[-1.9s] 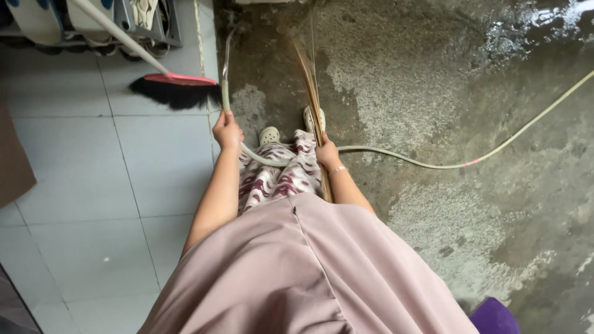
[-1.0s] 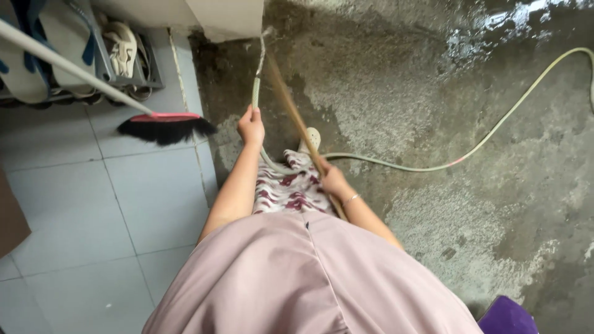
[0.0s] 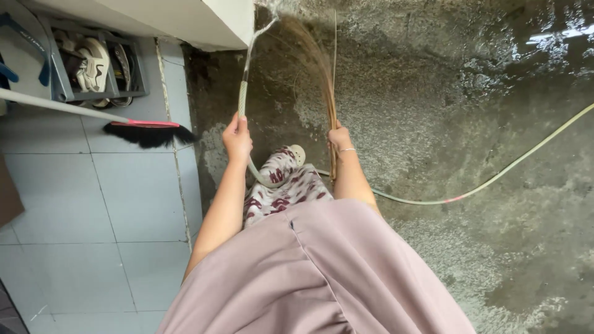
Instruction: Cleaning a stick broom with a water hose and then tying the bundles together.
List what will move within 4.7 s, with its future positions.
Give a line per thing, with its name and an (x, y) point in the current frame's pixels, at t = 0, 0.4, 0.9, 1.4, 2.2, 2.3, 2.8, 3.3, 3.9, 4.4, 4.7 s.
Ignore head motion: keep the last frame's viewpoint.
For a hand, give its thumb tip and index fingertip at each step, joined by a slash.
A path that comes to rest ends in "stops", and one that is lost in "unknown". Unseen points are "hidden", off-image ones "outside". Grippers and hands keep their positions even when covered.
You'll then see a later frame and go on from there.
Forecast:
stick broom: (330, 102) (338, 113) (363, 162) (305, 274) (304, 306) (307, 305) (302, 295) (298, 306) (320, 331) (324, 322) (308, 310)
pale green water hose: (242, 100) (258, 98) (280, 109) (289, 176) (300, 280) (298, 288) (287, 281) (288, 283) (321, 316) (309, 269) (313, 221)
white binding strip: hidden hidden hidden hidden (265, 305) (275, 302) (271, 304) (267, 305) (304, 324) (308, 314) (292, 302)
left hand: (245, 116)/(242, 108) (257, 113)/(257, 105) (273, 117)/(275, 113) (279, 179)/(281, 175) (288, 282)/(294, 274) (283, 290)/(291, 282) (275, 289)/(279, 272) (310, 264)/(314, 267) (292, 292)/(289, 298) (289, 274)/(286, 274) (296, 226)/(290, 229)
right hand: (330, 133)/(327, 119) (337, 156)/(341, 141) (324, 206)/(346, 195) (269, 275)/(291, 280) (273, 301)/(274, 300) (284, 301)/(288, 298) (282, 292)/(288, 290) (278, 300)/(283, 300) (316, 322)/(318, 319) (322, 316)/(329, 313) (278, 300)/(279, 308)

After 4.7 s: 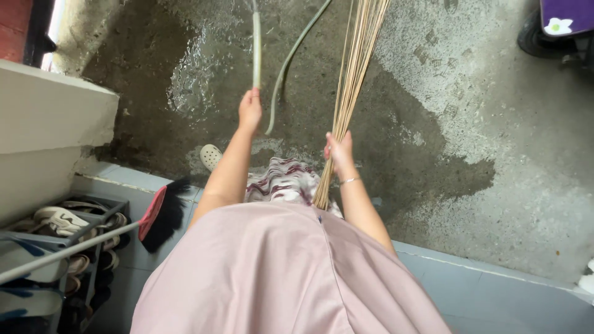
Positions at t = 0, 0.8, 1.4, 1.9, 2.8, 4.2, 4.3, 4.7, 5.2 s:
stick broom: (348, 102) (285, 73) (268, 0) outside outside outside outside outside outside
pale green water hose: (256, 65) (163, 29) outside outside outside outside outside outside outside
white binding strip: (325, 111) (272, 145) (257, 46) outside outside outside outside outside outside
left hand: (256, 86)/(262, 96) (192, 63)/(204, 78) (192, 27)/(203, 39) outside outside outside outside outside (223, 20)/(225, 26)
right hand: (327, 132)/(336, 134) (266, 130)/(275, 123) (263, 73)/(268, 62) outside outside outside outside outside outside

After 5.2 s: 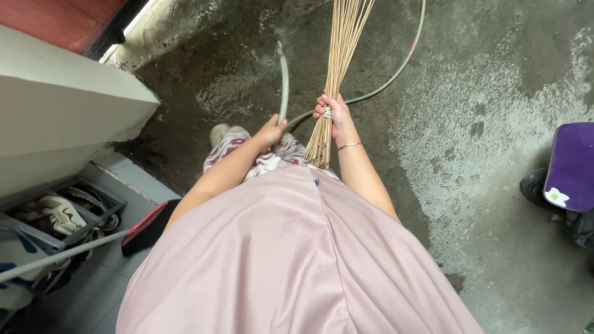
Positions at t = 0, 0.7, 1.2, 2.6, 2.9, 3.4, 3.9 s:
stick broom: (334, 82) (345, 52) (342, 40) (342, 28) (344, 25) (356, 10) (339, 16)
pale green water hose: (285, 91) (277, 39) stops
white binding strip: (328, 113) (336, 71) (335, 49) (330, 44) (334, 39) (341, 26) (313, 36)
left hand: (287, 118)/(286, 120) (335, 99)/(333, 90) (324, 83)/(334, 68) (313, 82)/(328, 65) (314, 83)/(328, 65) (326, 57)/(338, 35) (305, 59)/(308, 46)
right hand: (323, 93)/(325, 88) (346, 43)/(344, 42) (338, 62)/(346, 51) (336, 61)/(338, 63) (335, 63)/(340, 55) (350, 36)/(361, 21) (325, 50)/(326, 47)

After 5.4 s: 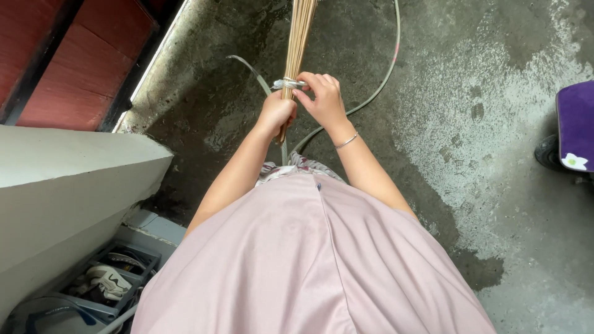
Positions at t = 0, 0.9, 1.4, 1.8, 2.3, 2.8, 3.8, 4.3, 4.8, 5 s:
stick broom: (293, 65) (309, 62) (308, 62) (302, 67) (313, 76) (321, 77) (310, 53) (290, 61) (301, 64) (305, 66)
white binding strip: (290, 83) (286, 90) (285, 89) (295, 86) (298, 101) (309, 92) (291, 79) (284, 82) (294, 90) (295, 92)
left hand: (292, 106)/(296, 101) (298, 107)/(290, 106) (293, 105)/(291, 102) (305, 110)/(299, 106) (299, 128)/(299, 122) (311, 107)/(316, 115) (292, 91)/(284, 85) (283, 97)/(285, 91) (298, 114)/(295, 107) (296, 116)/(296, 109)
right hand: (295, 90)/(298, 78) (293, 89)/(297, 95) (296, 96)/(295, 100) (307, 99)/(308, 98) (311, 92)/(307, 87) (308, 92)/(304, 89) (295, 77)/(295, 81) (296, 89)/(297, 87) (310, 87)/(307, 88) (309, 86)/(308, 87)

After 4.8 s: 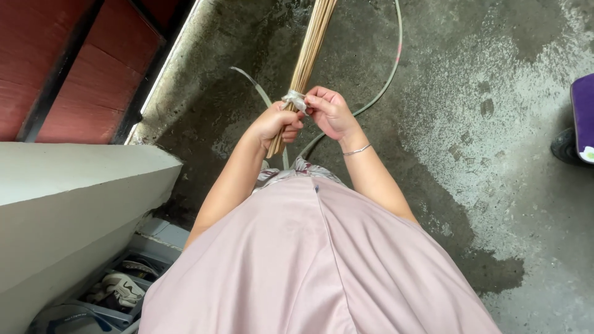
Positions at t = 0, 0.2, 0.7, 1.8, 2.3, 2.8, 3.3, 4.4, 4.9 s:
stick broom: (301, 74) (305, 76) (301, 67) (300, 83) (300, 93) (311, 98) (308, 102) (304, 82) (299, 84)
white binding strip: (295, 100) (296, 102) (292, 89) (296, 105) (302, 118) (307, 127) (302, 125) (301, 99) (297, 99)
left hand: (300, 123)/(297, 117) (298, 126)/(298, 119) (297, 100)/(294, 93) (306, 120)/(305, 119) (309, 129)/(295, 115) (303, 124)/(301, 120) (299, 125)/(299, 124) (301, 107)/(298, 103) (298, 110)/(299, 103)
right hand: (311, 97)/(308, 98) (310, 96)/(309, 97) (296, 99)/(296, 88) (302, 102)/(305, 101) (307, 114)/(306, 106) (315, 133)/(317, 130) (305, 132)/(305, 127) (306, 102)/(307, 99) (304, 105)/(302, 102)

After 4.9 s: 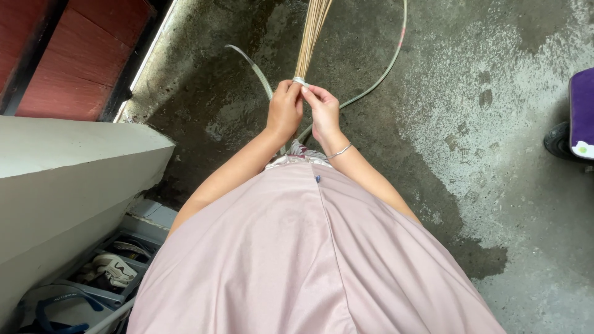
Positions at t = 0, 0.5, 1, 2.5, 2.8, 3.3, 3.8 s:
stick broom: (303, 65) (306, 65) (301, 68) (295, 81) stops
white binding strip: (300, 82) (303, 84) (301, 90) (298, 105) (297, 103) (298, 100) (302, 105)
left hand: (301, 94)/(302, 86) (304, 95)/(303, 89) (298, 93)/(300, 91) (297, 108)/(295, 106) (298, 110)/(293, 108) (297, 105)/(299, 103) (303, 105)/(302, 103)
right hand: (307, 88)/(305, 85) (310, 88)/(305, 84) (307, 90)/(300, 90) (301, 103)/(295, 102) (300, 105)/(298, 104) (305, 100)/(299, 102) (308, 103)/(301, 103)

